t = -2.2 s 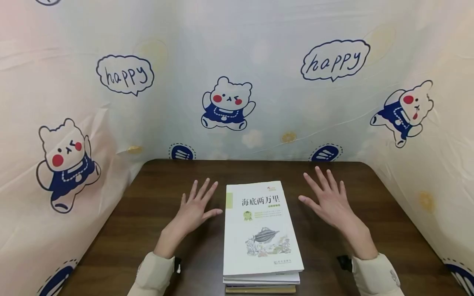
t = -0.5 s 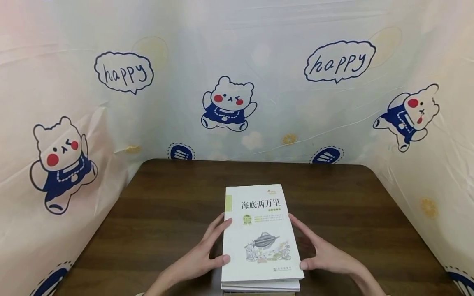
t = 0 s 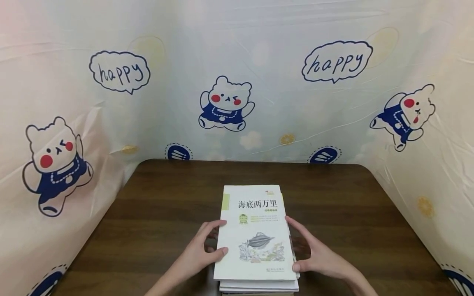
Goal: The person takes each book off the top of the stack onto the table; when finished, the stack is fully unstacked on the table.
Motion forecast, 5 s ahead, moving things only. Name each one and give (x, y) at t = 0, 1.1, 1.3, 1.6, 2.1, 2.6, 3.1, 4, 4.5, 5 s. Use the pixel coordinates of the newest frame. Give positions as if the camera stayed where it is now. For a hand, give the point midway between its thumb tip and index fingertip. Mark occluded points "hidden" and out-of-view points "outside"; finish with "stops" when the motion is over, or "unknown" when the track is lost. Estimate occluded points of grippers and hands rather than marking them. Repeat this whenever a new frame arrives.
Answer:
white book with submarine cover: (254, 231) (244, 233) (244, 233) (244, 233) (236, 234) (223, 225) (204, 210) (177, 194) (172, 198) (170, 188)
left hand: (221, 237) (210, 237) (211, 236) (212, 235) (203, 237) (191, 230) (171, 216) (149, 195) (147, 202) (143, 187)

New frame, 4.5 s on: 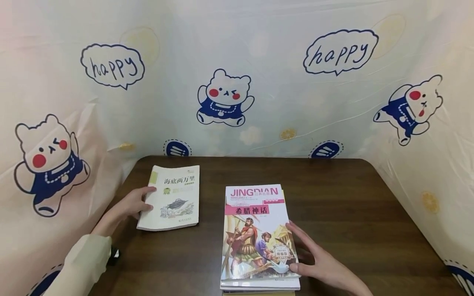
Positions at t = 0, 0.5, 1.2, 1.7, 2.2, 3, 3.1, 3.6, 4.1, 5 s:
white book with submarine cover: (171, 197) (168, 185) (167, 182) stops
left hand: (146, 200) (142, 185) (139, 181) (142, 183) (148, 183) (163, 185) (171, 187) (214, 222) (224, 235) (224, 236)

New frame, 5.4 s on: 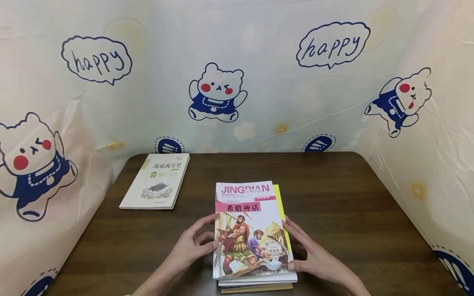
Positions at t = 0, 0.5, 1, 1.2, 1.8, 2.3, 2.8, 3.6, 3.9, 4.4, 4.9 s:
pink and white Greek mythology book: (247, 227) (244, 228) (240, 228) (240, 228) (232, 225) (225, 215) (213, 211) (197, 203) (189, 199) (183, 199) (186, 193)
left hand: (213, 230) (209, 235) (208, 237) (210, 237) (202, 234) (195, 223) (181, 217) (166, 209) (159, 203) (155, 202) (161, 196)

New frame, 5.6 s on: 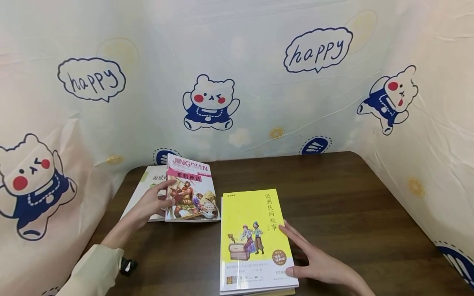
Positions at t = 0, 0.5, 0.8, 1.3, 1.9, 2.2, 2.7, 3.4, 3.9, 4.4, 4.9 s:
pink and white Greek mythology book: (191, 189) (194, 179) (195, 176) (208, 183) (208, 185) (207, 186) (206, 186) (200, 185) stops
left hand: (168, 190) (172, 181) (173, 178) (185, 184) (185, 190) (184, 191) (183, 192) (177, 191) (182, 198) (170, 204) (180, 206)

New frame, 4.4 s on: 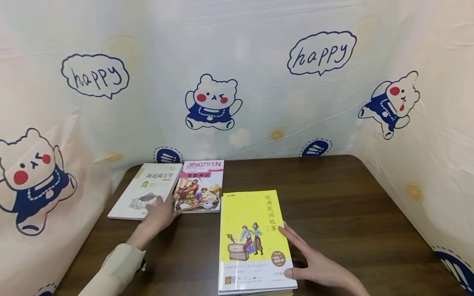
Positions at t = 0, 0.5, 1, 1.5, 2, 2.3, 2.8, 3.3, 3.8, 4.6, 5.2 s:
yellow folk tales book: (254, 239) (254, 239) (254, 239) (254, 239) (254, 239) (252, 237) (251, 235) (250, 234) (240, 234) (236, 226) (233, 199)
left hand: (169, 203) (179, 205) (198, 217) (221, 253) (223, 255) (221, 253) (216, 243) (221, 240) (211, 241) (209, 229) (206, 201)

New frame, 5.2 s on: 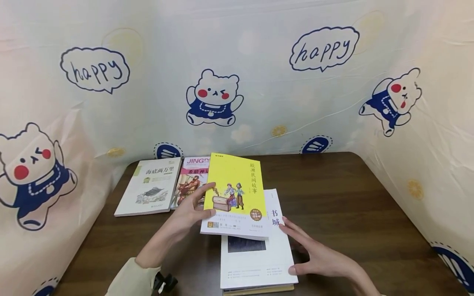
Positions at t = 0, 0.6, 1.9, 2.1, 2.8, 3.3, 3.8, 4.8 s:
yellow folk tales book: (234, 195) (236, 177) (240, 162) (240, 162) (246, 161) (249, 161) (243, 173) (246, 176)
left hand: (208, 197) (210, 180) (219, 161) (221, 162) (224, 161) (227, 162) (222, 175) (221, 176)

